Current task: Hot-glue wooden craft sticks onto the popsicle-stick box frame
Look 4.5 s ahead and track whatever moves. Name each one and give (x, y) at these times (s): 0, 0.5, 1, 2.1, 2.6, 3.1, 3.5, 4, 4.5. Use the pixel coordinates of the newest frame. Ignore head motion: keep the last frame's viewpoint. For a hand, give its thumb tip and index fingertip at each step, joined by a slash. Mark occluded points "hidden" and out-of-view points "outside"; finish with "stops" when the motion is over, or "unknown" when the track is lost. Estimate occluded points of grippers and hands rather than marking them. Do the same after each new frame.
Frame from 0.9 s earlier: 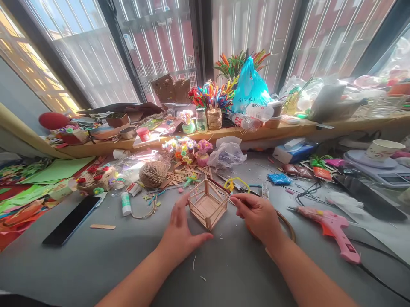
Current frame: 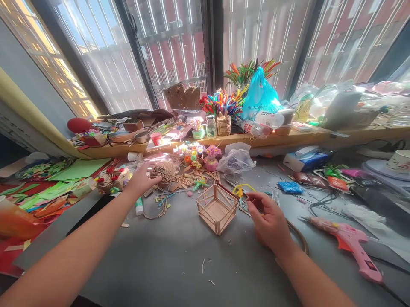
popsicle-stick box frame: (217, 209) (217, 209) (217, 209) (217, 209) (217, 209) (217, 209) (213, 209) (216, 203) (209, 196)
strand of jute twine: (156, 216) (162, 214) (151, 187) (202, 247) (206, 249) (210, 251) (159, 229) (214, 215) (214, 216)
left hand: (163, 177)/(157, 165) (159, 224)/(152, 228) (146, 177)/(143, 179) (187, 252)/(192, 228) (148, 202)/(145, 196) (200, 248)/(198, 260) (166, 194)/(168, 205) (211, 230)/(195, 208) (200, 206)/(200, 208)

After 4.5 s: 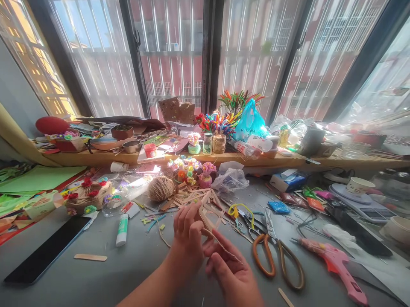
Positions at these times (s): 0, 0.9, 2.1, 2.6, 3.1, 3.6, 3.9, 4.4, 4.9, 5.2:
popsicle-stick box frame: (209, 218) (207, 220) (216, 206) (220, 210) (221, 213) (221, 214) (221, 213) (219, 212) (215, 211) (214, 210)
strand of jute twine: (221, 244) (214, 229) (229, 218) (220, 226) (216, 232) (215, 230) (214, 229) (213, 229) (211, 226) (209, 228)
left hand: (203, 231)/(205, 234) (205, 256)/(197, 210) (209, 218)/(217, 196) (216, 225)/(218, 210) (212, 214)/(213, 204) (214, 216)/(213, 205) (212, 213)/(212, 207) (212, 214)/(212, 208) (201, 200)/(202, 198) (200, 197)/(201, 196)
right hand: (215, 253)/(211, 235) (220, 230)/(216, 233) (230, 222)/(224, 223) (221, 221)/(218, 225) (218, 224)/(217, 231) (216, 222)/(214, 231) (214, 225)/(213, 233) (213, 226)/(211, 233) (214, 228)/(210, 233) (211, 228)/(208, 240)

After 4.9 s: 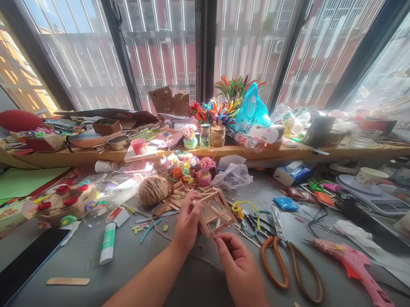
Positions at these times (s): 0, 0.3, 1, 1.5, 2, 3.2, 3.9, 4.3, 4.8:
popsicle-stick box frame: (216, 212) (214, 212) (212, 209) (210, 208) (209, 211) (201, 306) outside outside (200, 282)
strand of jute twine: (212, 235) (211, 237) (208, 241) (208, 240) (212, 245) hidden hidden (218, 272) (208, 280)
left hand: (199, 203)/(201, 200) (198, 199)/(200, 198) (196, 197)/(203, 197) (193, 193)/(203, 199) (192, 195)/(205, 201) (203, 245)/(221, 244) outside/(246, 277) outside/(242, 304) outside
right hand: (217, 238)/(211, 242) (213, 239)/(210, 251) (208, 243)/(208, 255) (214, 240)/(214, 253) (218, 237)/(218, 244) (213, 294)/(220, 282) (218, 260)/(216, 268) (222, 279)/(217, 289) (227, 286)/(222, 303)

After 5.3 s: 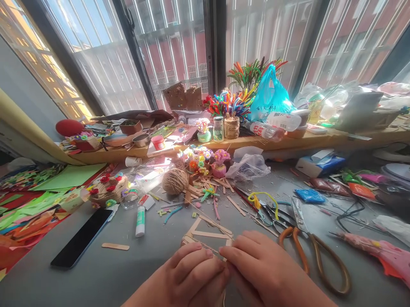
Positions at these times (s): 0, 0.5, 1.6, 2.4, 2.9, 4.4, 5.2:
popsicle-stick box frame: (208, 243) (203, 249) (199, 242) (196, 228) (222, 208) (234, 201) (234, 205)
strand of jute twine: (215, 252) (217, 270) (217, 255) (224, 254) (230, 236) (239, 240) (248, 235)
left hand: (212, 275)/(226, 277) (207, 286)/(213, 290) (196, 272)/(209, 265) (197, 246)/(174, 211) (220, 224)/(211, 194) (236, 219)/(229, 196) (236, 225)/(230, 204)
right hand: (230, 261)/(229, 274) (233, 268)/(227, 283) (232, 260)/(223, 263) (233, 268)/(218, 250) (235, 251)/(224, 232) (246, 232)/(235, 217) (248, 241)/(240, 222)

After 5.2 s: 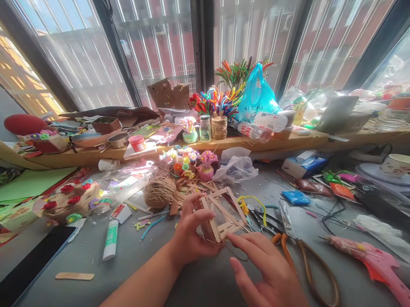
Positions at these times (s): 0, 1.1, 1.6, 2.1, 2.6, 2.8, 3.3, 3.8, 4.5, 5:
popsicle-stick box frame: (220, 216) (232, 228) (220, 212) (220, 211) (218, 211) (219, 213) (221, 216) stops
strand of jute twine: (235, 253) hidden (226, 237) (226, 242) (223, 248) (223, 253) (223, 255) (225, 241) (226, 243) (225, 245)
left hand: (222, 240)/(215, 216) (228, 256)/(232, 236) (223, 234)/(214, 212) (221, 231)/(215, 209) (221, 229)/(213, 206) (223, 233)/(214, 207) (219, 233)/(214, 208) (221, 236)/(214, 210) (219, 237)/(215, 212) (217, 233)/(213, 211)
right hand: (236, 261)/(226, 238) (243, 247)/(235, 228) (230, 244)/(221, 237) (228, 249)/(219, 233) (233, 245)/(222, 236) (234, 243)/(224, 233) (229, 243)/(219, 234) (227, 245)/(215, 235) (229, 250)/(216, 235) (224, 250)/(212, 234)

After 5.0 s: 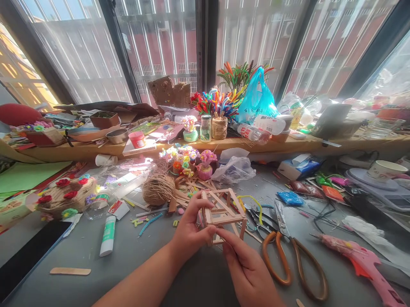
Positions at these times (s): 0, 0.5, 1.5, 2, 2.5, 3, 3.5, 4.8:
popsicle-stick box frame: (221, 216) (222, 216) (205, 203) (213, 205) (214, 207) (214, 207) (215, 205) (218, 210)
strand of jute twine: (224, 241) (224, 250) (201, 231) (215, 231) (213, 235) (212, 236) (215, 236) (223, 240)
left hand: (217, 230)/(213, 208) (222, 243)/(203, 200) (184, 191)/(190, 186) (195, 194)/(196, 188) (194, 193)/(196, 190) (195, 194)/(197, 191) (198, 196)/(197, 193) (203, 200)/(201, 192)
right hand: (223, 247)/(211, 231) (229, 257)/(222, 236) (232, 247)/(231, 224) (219, 236)/(217, 245) (217, 240)/(214, 249) (216, 242)/(213, 251) (218, 241)/(215, 249) (228, 232)/(228, 226)

